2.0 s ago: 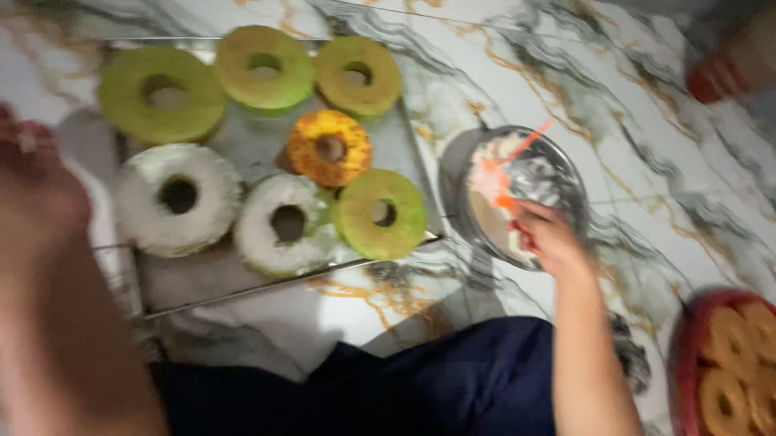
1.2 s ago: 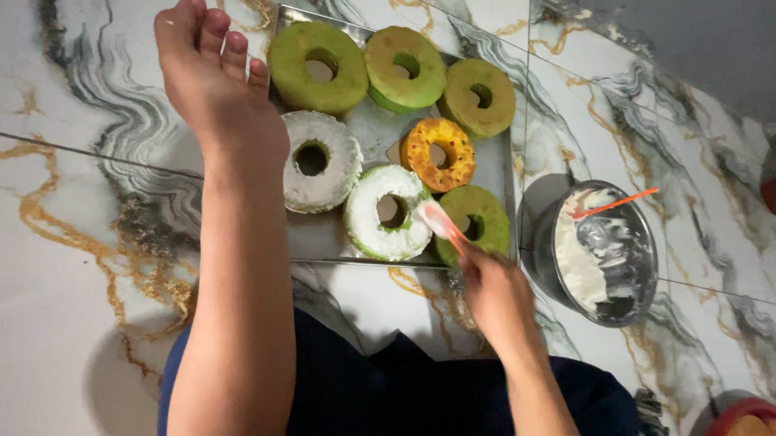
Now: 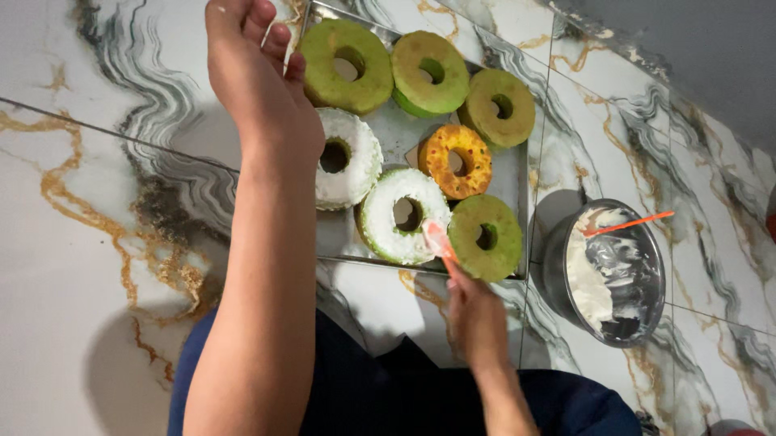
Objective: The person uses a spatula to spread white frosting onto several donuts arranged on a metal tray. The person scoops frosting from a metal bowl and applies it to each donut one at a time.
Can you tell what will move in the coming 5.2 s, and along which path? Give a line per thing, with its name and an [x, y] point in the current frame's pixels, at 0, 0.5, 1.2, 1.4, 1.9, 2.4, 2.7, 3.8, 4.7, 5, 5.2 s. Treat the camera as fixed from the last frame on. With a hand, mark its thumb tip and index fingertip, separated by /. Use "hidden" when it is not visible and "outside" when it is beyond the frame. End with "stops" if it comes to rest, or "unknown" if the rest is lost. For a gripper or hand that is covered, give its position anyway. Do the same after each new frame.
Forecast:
orange spatula: [447, 256] [418, 280] [420, 269] [460, 254] [442, 245] [411, 260] [470, 244] [625, 275] [576, 257] [577, 257] [594, 270]
metal tray of donuts: [410, 150] [410, 150] [410, 150] [410, 150] [410, 150] [410, 150] [410, 150] [410, 150] [409, 171] [407, 147] [402, 121]
left hand: outside/[248, 3] [235, 2]/[248, 10] [236, 1]/[249, 15] [237, 1]/[250, 12] [236, 3]/[249, 16] outside/[240, 2] [225, 1]/[247, 11] [467, 204]/[476, 229] [424, 282]/[431, 287] [394, 255]/[404, 261] [373, 227]/[385, 240]
right hand: [451, 288]/[448, 262] [421, 310]/[419, 286] [435, 301]/[424, 277] [464, 286]/[461, 263] [438, 279]/[438, 260] [422, 291]/[413, 265] [476, 275]/[474, 252] [633, 285]/[621, 287] [582, 270]/[573, 266] [587, 268]/[577, 264] [606, 279]/[594, 271]

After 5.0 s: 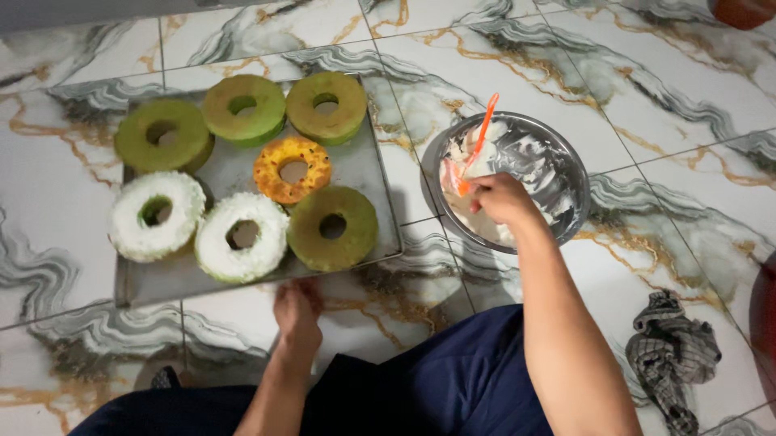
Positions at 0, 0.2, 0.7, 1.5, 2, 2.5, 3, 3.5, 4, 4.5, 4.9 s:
orange spatula: [463, 187] [476, 191] [325, 210] [259, 235] [262, 254] [485, 180] [480, 185] [277, 239] [248, 232] [265, 245] [280, 269]
metal tray of donuts: [257, 188] [236, 172] [243, 173] stops
left hand: [290, 281]/[301, 281] [255, 268]/[270, 273] [209, 259]/[205, 267] outside outside [69, 246]/[73, 238] unknown
right hand: [476, 191]/[469, 192] [488, 193]/[480, 191] [342, 224]/[339, 211] [274, 254]/[266, 238] [283, 264]/[282, 256] [494, 181]/[493, 184] [492, 187]/[488, 185] [298, 268]/[287, 251] [264, 253]/[261, 238] [283, 265]/[276, 251] [298, 285]/[291, 272]

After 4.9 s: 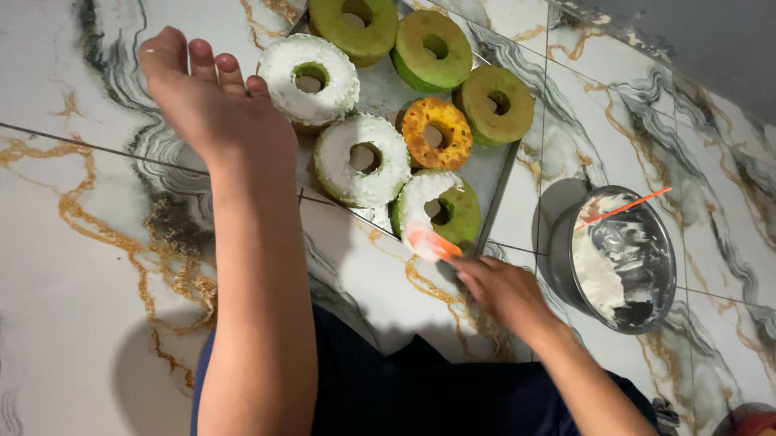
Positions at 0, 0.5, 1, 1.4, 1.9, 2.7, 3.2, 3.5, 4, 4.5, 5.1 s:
orange spatula: [444, 248] [451, 193] [630, 260] [582, 265] [607, 281] [430, 270] [439, 251] [511, 250] [439, 240] [449, 259] [608, 255]
left hand: [163, 44]/[175, 35] [166, 43]/[179, 37] [169, 63]/[189, 54] [206, 75]/[213, 72] [180, 51]/[196, 50] [165, 41]/[178, 32] [152, 44]/[172, 43] [156, 42]/[178, 42] [157, 43]/[177, 44] [155, 51]/[177, 47] [167, 58]/[185, 51]
right hand: [463, 275]/[451, 256] [469, 224]/[456, 203] [646, 270]/[641, 266] [597, 271]/[592, 268] [627, 299]/[611, 285] [443, 302]/[437, 274] [464, 286]/[445, 258] [524, 288]/[510, 258] [453, 272]/[448, 248] [473, 296]/[454, 269] [606, 276]/[601, 269]

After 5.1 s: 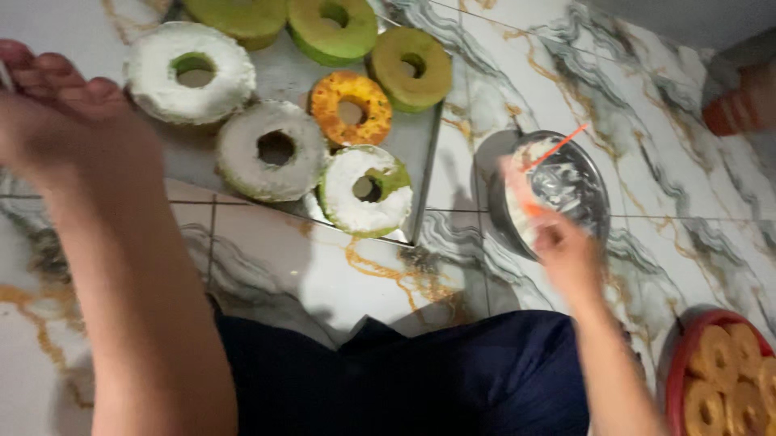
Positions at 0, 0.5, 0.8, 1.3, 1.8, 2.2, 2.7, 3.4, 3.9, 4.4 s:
orange spatula: [530, 207] [522, 196] [540, 192] [522, 196] [515, 196] [424, 232] [407, 198] [405, 224] [391, 239] [372, 262]
left hand: outside [41, 76]/[48, 72] [35, 77]/[48, 73] [39, 69]/[48, 65] [6, 55]/[30, 45] outside outside outside outside outside
right hand: [531, 228]/[526, 222] [535, 201]/[528, 202] [552, 204]/[547, 201] [532, 205]/[526, 201] [524, 214]/[518, 200] [442, 249]/[428, 227] [422, 228]/[409, 208] [416, 256]/[402, 229] [394, 267]/[388, 244] [377, 295]/[373, 267]

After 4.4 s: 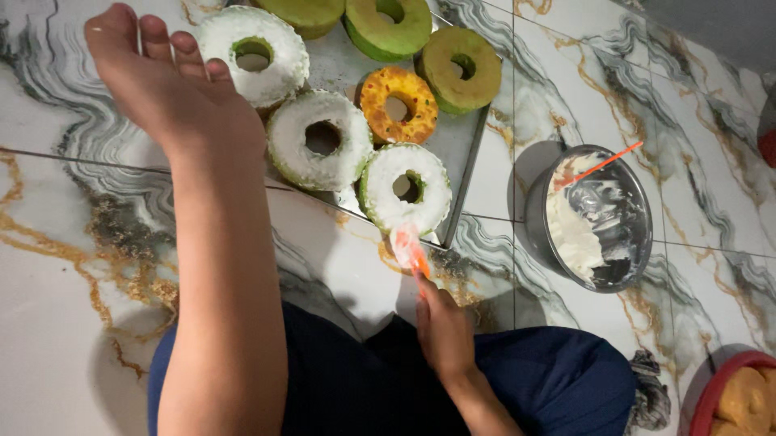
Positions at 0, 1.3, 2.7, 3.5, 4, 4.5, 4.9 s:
orange spatula: [418, 262] [401, 230] [442, 198] [395, 195] [412, 169] [442, 233] [411, 219]
left hand: [111, 23]/[126, 15] [104, 23]/[122, 16] [106, 16]/[125, 18] [81, 15]/[105, 4] [94, 13]/[119, 15] [96, 7]/[123, 6] [92, 1]/[120, 3]
right hand: [420, 295]/[418, 267] [425, 264]/[412, 243] [466, 225]/[459, 203] [415, 221]/[406, 210] [442, 196]/[424, 179] [446, 257]/[443, 241] [420, 248]/[419, 231]

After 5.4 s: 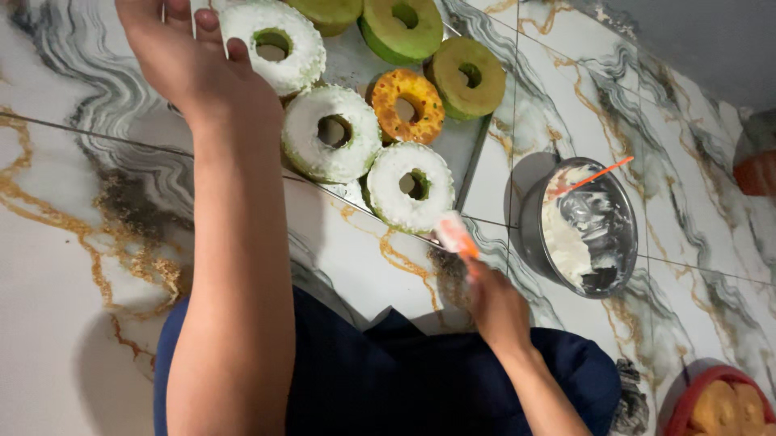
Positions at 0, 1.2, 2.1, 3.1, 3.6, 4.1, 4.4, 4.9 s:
orange spatula: [466, 248] [517, 258] [667, 280] [703, 279] [559, 212] [554, 206] [569, 205] [436, 191]
metal tray of donuts: [361, 92] [361, 92] [390, 63] [342, 40] [348, 94] [363, 95] stops
left hand: outside [437, 263]/[426, 247] [412, 234]/[411, 215] [380, 186]/[380, 181] [357, 235]/[345, 215] [389, 196]/[364, 118] [442, 96]/outside outside
right hand: [471, 277]/[468, 254] [516, 274]/[517, 253] [656, 293]/[656, 290] [685, 288]/[689, 285] [565, 221]/[560, 221] [562, 224]/[552, 214] [572, 228]/[567, 207] [447, 227]/[438, 195]

